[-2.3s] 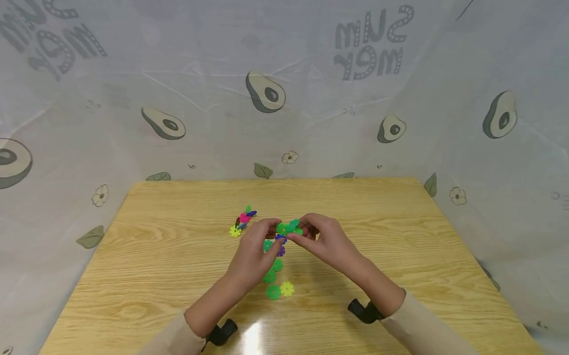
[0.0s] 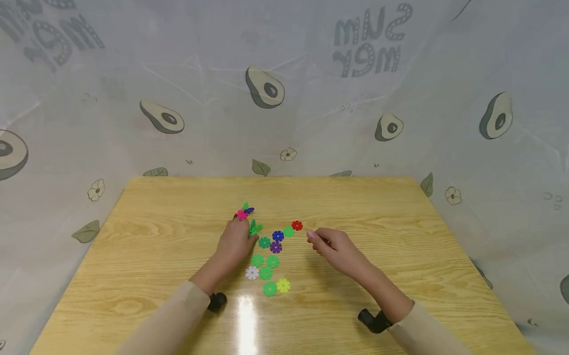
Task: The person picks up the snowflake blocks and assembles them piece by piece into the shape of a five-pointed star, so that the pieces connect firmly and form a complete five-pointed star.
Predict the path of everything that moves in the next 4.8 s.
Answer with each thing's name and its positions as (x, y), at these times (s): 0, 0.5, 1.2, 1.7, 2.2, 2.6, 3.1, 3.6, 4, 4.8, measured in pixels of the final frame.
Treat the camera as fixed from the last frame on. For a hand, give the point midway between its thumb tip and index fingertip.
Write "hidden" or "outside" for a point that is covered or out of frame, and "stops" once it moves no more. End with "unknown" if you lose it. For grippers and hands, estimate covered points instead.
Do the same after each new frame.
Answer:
yellow snowflake block: (284, 285) (284, 285) (284, 285) (283, 285) (289, 276) (290, 270) (288, 251) (287, 249) (285, 247) (266, 235)
green snowflake block: (267, 273) (267, 273) (267, 273) hidden hidden hidden (273, 254) (275, 254) (275, 252) (263, 242)
left hand: (259, 237) (258, 238) (277, 274) (275, 287) (274, 290) (276, 281) (278, 252) (282, 253) (280, 251) (264, 242)
right hand: (313, 241) (313, 246) (291, 283) (289, 285) (294, 277) (296, 271) (295, 255) (291, 251) (288, 250) (292, 257)

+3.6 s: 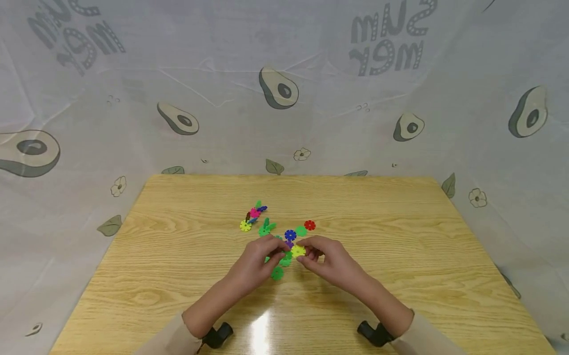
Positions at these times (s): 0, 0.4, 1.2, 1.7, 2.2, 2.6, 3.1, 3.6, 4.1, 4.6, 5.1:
yellow snowflake block: (298, 251) (296, 250) (277, 237) (277, 234) (279, 232) (282, 234) (285, 236) (286, 237) (289, 232) (294, 224) (289, 232)
green snowflake block: (286, 255) (286, 254) (275, 242) (275, 242) (276, 241) (279, 243) (281, 244) (281, 244) (283, 240) (287, 233) (286, 235)
green snowflake block: (285, 262) (285, 262) (285, 262) (284, 262) (290, 249) (292, 238) (292, 239) (293, 240) (297, 235) stops
left hand: (293, 254) (291, 253) (276, 243) (275, 241) (277, 239) (281, 240) (282, 241) (284, 245) (286, 239) (291, 231) (290, 241)
right hand: (303, 253) (300, 252) (303, 258) (289, 263) (292, 252) (294, 239) (294, 241) (293, 242) (295, 236) (301, 230) (300, 237)

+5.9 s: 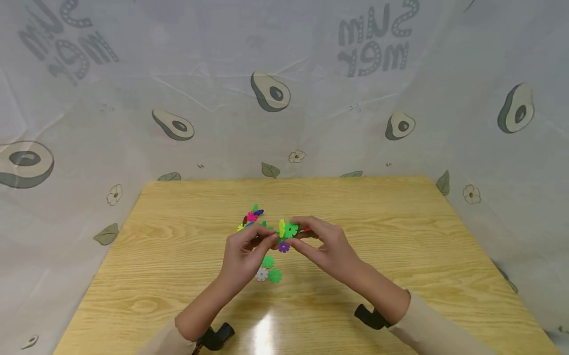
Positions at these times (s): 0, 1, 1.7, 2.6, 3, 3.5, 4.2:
yellow snowflake block: (282, 228) (281, 220) (245, 213) (248, 219) (245, 233) (246, 238) (246, 239)
green snowflake block: (279, 238) (276, 230) (244, 225) (245, 231) (245, 242) (245, 248) (244, 249)
green snowflake block: (291, 230) (288, 225) (252, 216) (252, 224) (251, 237) (253, 242) (252, 243)
purple snowflake block: (284, 247) (284, 247) (284, 247) (282, 244) (285, 247) (292, 242) (298, 236)
left hand: (284, 239) (279, 227) (247, 221) (247, 228) (247, 240) (244, 245) (268, 278)
right hand: (294, 234) (294, 227) (292, 247) (286, 247) (290, 249) (294, 245) (299, 240)

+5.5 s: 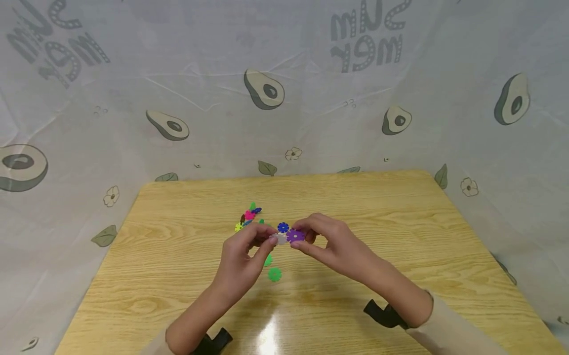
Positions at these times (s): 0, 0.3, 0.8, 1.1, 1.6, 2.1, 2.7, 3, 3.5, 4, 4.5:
purple snowflake block: (295, 236) (294, 237) (288, 232) (272, 223) (270, 219) (267, 218) (273, 221) (275, 223) (277, 228) (281, 223) (259, 211)
white snowflake block: (281, 238) (281, 237) (276, 232) (262, 229) (260, 227) (259, 227) (266, 228) (266, 230) (267, 233) (272, 230) (252, 220)
green snowflake block: (275, 274) (275, 274) (275, 274) (275, 274) (274, 273) (285, 254) (285, 229) (283, 233) (284, 235) (285, 231) (266, 218)
left hand: (282, 239) (283, 239) (278, 233) (266, 228) (265, 225) (265, 226) (270, 228) (272, 229) (275, 232) (277, 229) (258, 218)
right hand: (298, 239) (296, 241) (290, 235) (293, 257) (278, 274) (287, 256) (288, 231) (286, 234) (284, 238) (286, 235) (286, 257)

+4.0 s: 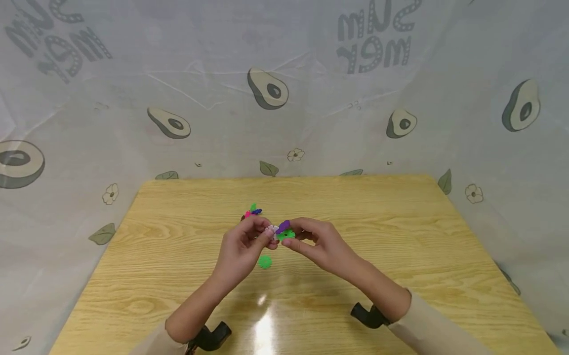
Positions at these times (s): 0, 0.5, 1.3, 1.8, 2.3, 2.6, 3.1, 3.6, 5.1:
purple snowflake block: (283, 227) (260, 213) (251, 209) (254, 211) (260, 216) (259, 214) (262, 217) (274, 223) (272, 210)
white snowflake block: (273, 233) (253, 222) (244, 218) (246, 220) (254, 227) (254, 225) (256, 226) (267, 233) (265, 222)
green snowflake block: (286, 235) (267, 221) (256, 217) (259, 218) (265, 225) (264, 223) hidden hidden (272, 219)
green snowflake block: (265, 261) (265, 261) (262, 264) (267, 244) (279, 225) (283, 221) (283, 219) hidden (287, 214)
left hand: (279, 232) (259, 221) (249, 218) (252, 220) (257, 224) (257, 223) (260, 223) (269, 228) (269, 219)
right hand: (287, 238) (286, 260) (267, 266) (272, 246) (284, 228) (287, 225) (287, 224) (282, 227) (294, 212)

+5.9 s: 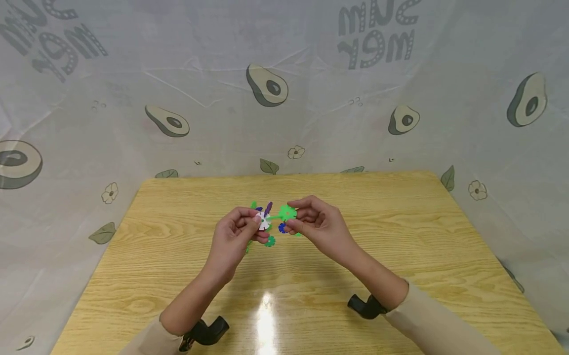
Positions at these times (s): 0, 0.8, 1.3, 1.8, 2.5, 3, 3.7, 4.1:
green snowflake block cluster: (262, 231) (262, 231) (262, 231) (262, 231) (257, 225) (274, 214) (285, 216) (288, 216)
purple snowflake block: (268, 209) (260, 201) (236, 210) (228, 215) (230, 216) (234, 214) (250, 218) (250, 220)
white snowflake block: (262, 221) (256, 213) (233, 221) (226, 226) (227, 227) (232, 225) (248, 227) (249, 229)
green snowflake block: (274, 218) (266, 210) (244, 217) (236, 223) (238, 222) (242, 220) (258, 220) (259, 223)
green snowflake block: (288, 213) (279, 205) (254, 211) (245, 218) (247, 219) (250, 215) (268, 214) (268, 216)
left hand: (266, 219) (260, 211) (236, 220) (229, 224) (230, 223) (235, 224) (250, 225) (252, 219)
right hand: (295, 215) (292, 208) (304, 236) (275, 237) (259, 222) (279, 221) (289, 219) (290, 217)

